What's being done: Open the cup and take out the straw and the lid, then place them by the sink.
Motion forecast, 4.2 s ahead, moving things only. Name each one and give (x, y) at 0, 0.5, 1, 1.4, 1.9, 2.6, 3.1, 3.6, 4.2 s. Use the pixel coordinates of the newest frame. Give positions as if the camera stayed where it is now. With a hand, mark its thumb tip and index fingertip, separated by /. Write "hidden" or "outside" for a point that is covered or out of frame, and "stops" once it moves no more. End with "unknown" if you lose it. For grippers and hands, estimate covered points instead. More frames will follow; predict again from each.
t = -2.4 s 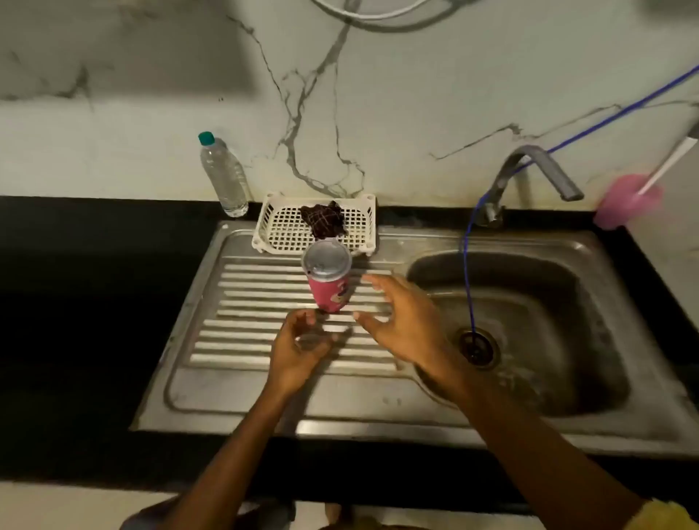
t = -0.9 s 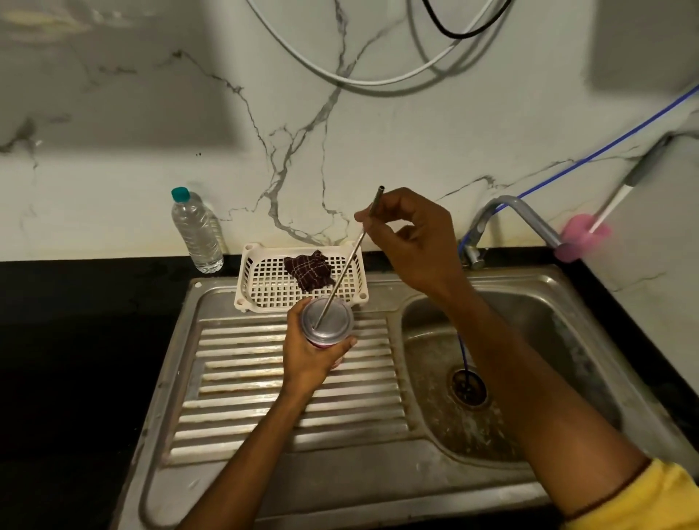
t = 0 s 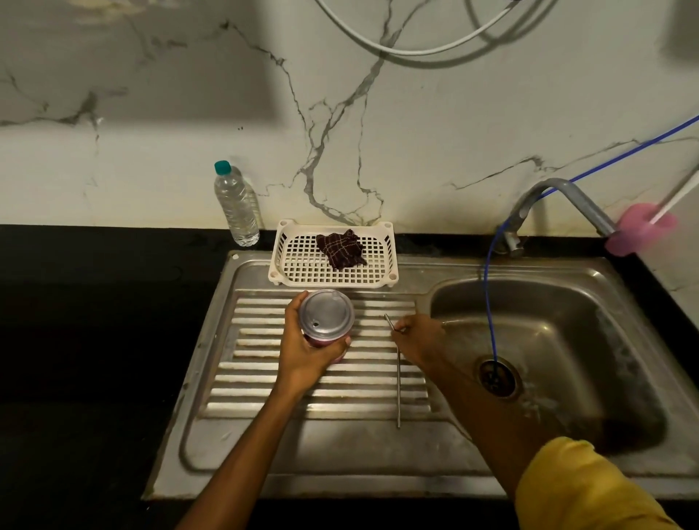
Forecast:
pink steel tumbler: (327, 327) (330, 332) (326, 333) (340, 341) (338, 327) (294, 334) (291, 334) (294, 333) (534, 340)
clear round lid: (327, 314) (326, 316) (324, 322) (317, 315) (358, 298) (361, 367) hidden hidden (360, 360)
left hand: (347, 347)/(313, 298) (362, 342)/(314, 295) (361, 340)/(316, 296) (355, 337)/(332, 307) (364, 346)/(335, 301) (324, 357)/(292, 309) (309, 362)/(282, 314) (277, 378)/(256, 346) (460, 435)/(452, 416)
right hand: (393, 331)/(393, 337) (318, 274)/(329, 287) (313, 281)/(326, 292) (293, 278)/(307, 285) (349, 256)/(351, 271) (342, 331)/(356, 343) (308, 358)/(308, 307) (282, 366)/(300, 302) (503, 373)/(518, 310)

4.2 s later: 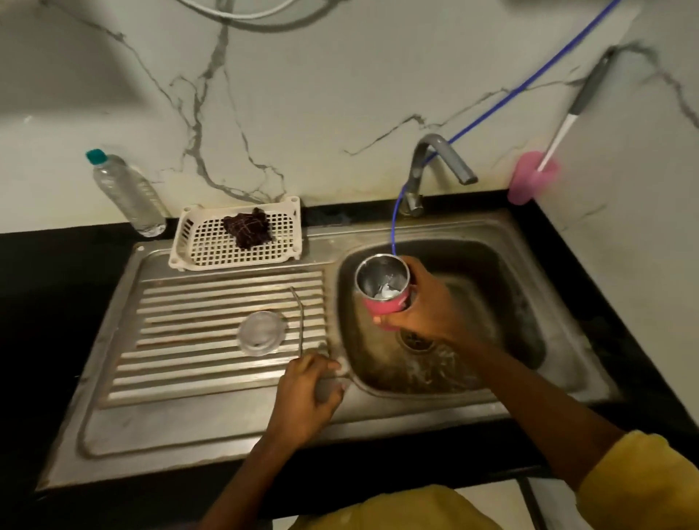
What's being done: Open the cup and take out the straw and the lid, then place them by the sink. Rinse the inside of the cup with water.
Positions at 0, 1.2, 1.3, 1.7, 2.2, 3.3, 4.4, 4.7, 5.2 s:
pink steel tumbler: (384, 288) (486, 264) (475, 261) (475, 276) (457, 322) (224, 361) (460, 316) (451, 284) (450, 241)
left hand: (342, 386)/(340, 370) (376, 389)/(369, 385) (376, 389)/(369, 384) (375, 390)/(369, 385) (377, 393)/(375, 383) (251, 385)/(207, 332) (480, 349)/(439, 290) (469, 305)/(427, 272) (461, 249)/(434, 220)
right hand: (374, 323)/(388, 264) (505, 283)/(477, 252) (500, 280)/(468, 254) (492, 294)/(465, 252) (451, 350)/(453, 298) (262, 368)/(254, 319) (478, 295)/(468, 281) (468, 272)/(462, 255) (419, 198)/(420, 201)

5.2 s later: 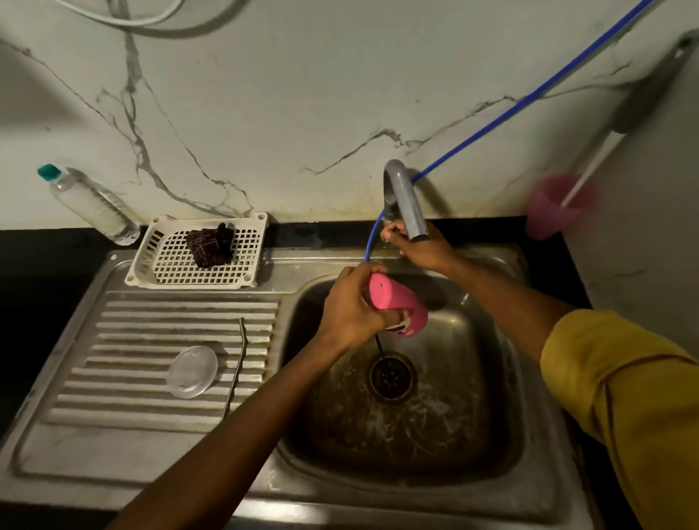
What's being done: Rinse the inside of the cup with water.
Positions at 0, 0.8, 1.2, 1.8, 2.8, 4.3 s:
pink steel tumbler: (399, 304) (410, 289) (414, 292) (419, 293) (408, 290) (418, 300)
left hand: (408, 318)/(386, 272) (422, 291)/(412, 250) (424, 302)/(416, 255) (413, 249)/(414, 245) (372, 291)/(380, 279) (416, 316)/(392, 272)
right hand: (381, 237)/(388, 237) (398, 229)/(398, 241) (394, 242)/(390, 249) (408, 310)/(420, 270) (396, 306)/(408, 255) (446, 283)/(435, 306)

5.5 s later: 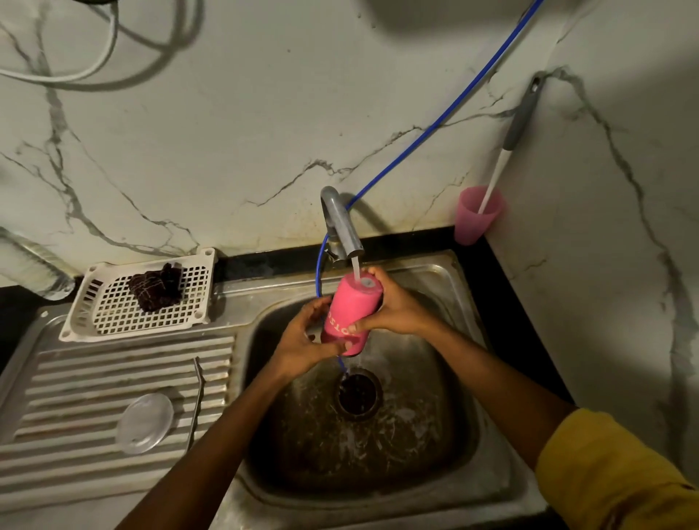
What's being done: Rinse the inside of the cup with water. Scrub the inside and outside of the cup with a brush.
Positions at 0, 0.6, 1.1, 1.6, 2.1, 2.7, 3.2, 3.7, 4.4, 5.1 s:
pink steel tumbler: (352, 314) (373, 284) (351, 288) (356, 288) (351, 344) (365, 347) (335, 345) (343, 337) (351, 326) (316, 331)
grey and white bottle brush: (506, 154) (506, 154) (506, 154) (506, 154) (506, 154) (506, 154) (506, 154) (506, 154) (509, 150) (527, 137)
left hand: (353, 349)/(333, 302) (379, 329)/(352, 283) (373, 327)/(338, 279) (366, 328)/(336, 291) (359, 367)/(330, 311) (341, 400)/(312, 369) (329, 373)/(354, 394) (346, 325)/(329, 314) (365, 358)/(340, 299) (334, 362)/(302, 306)
right hand: (353, 334)/(356, 275) (400, 290)/(380, 251) (348, 246)/(347, 247) (345, 255)/(342, 267) (377, 351)/(361, 310) (379, 371)/(362, 313) (340, 373)/(346, 313) (406, 280)/(418, 260) (497, 138)/(516, 141) (516, 134)/(518, 130)

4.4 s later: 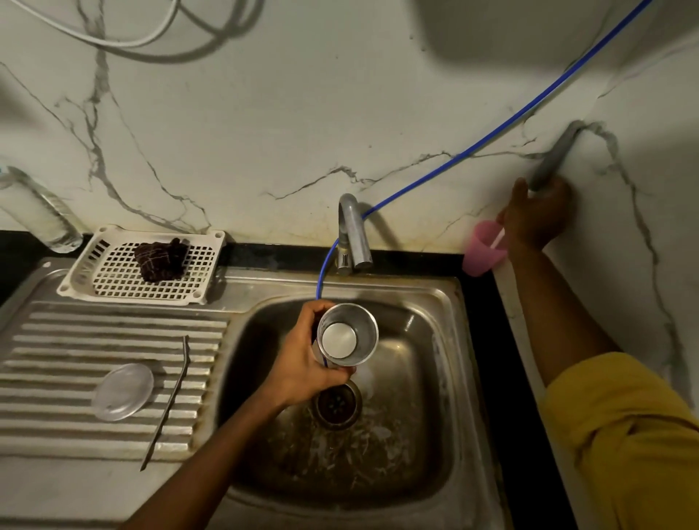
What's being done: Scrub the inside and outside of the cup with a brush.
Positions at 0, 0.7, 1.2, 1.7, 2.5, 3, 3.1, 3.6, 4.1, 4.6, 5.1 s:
pink steel tumbler: (346, 335) (310, 334) (303, 356) (301, 358) (296, 347) (305, 335) (302, 330) (286, 328) (271, 317) (267, 317) (286, 321)
grey and white bottle brush: (532, 192) (553, 184) (522, 401) (372, 462) (370, 455) (375, 449) (368, 455) (350, 457) (349, 464) (313, 473) (341, 456)
left hand: (354, 370)/(340, 306) (322, 368)/(301, 306) (311, 384)/(302, 322) (300, 389)/(301, 327) (297, 375)/(300, 308) (318, 362)/(304, 298) (321, 355)/(298, 295) (311, 358)/(280, 290) (303, 345)/(257, 284) (303, 344)/(255, 281) (317, 354)/(273, 285)
right hand: (523, 178)/(540, 185) (542, 179)/(545, 175) (508, 390)/(483, 373) (355, 477)/(348, 450) (355, 473)/(345, 446) (360, 438)/(352, 430) (351, 444)/(344, 434) (329, 445)/(325, 430) (335, 447)/(320, 443) (291, 462)/(286, 451) (319, 434)/(313, 428)

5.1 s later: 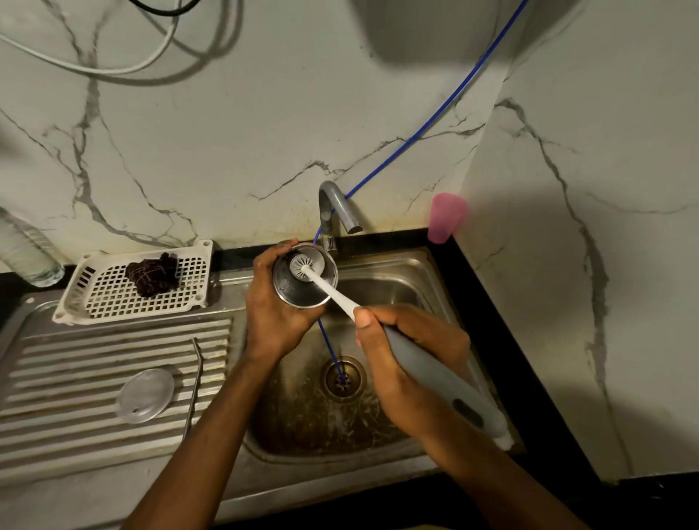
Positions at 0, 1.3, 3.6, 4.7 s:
pink steel tumbler: (305, 276) (315, 283) (328, 286) (324, 290)
grey and white bottle brush: (382, 331) (350, 346) (373, 321) (384, 315)
left hand: (333, 301)/(291, 246) (334, 306)/(311, 248) (349, 311)/(324, 254) (340, 314)/(318, 258)
right hand: (368, 307)/(358, 316) (336, 336)/(336, 333) (357, 319)/(357, 305) (359, 308)/(374, 322)

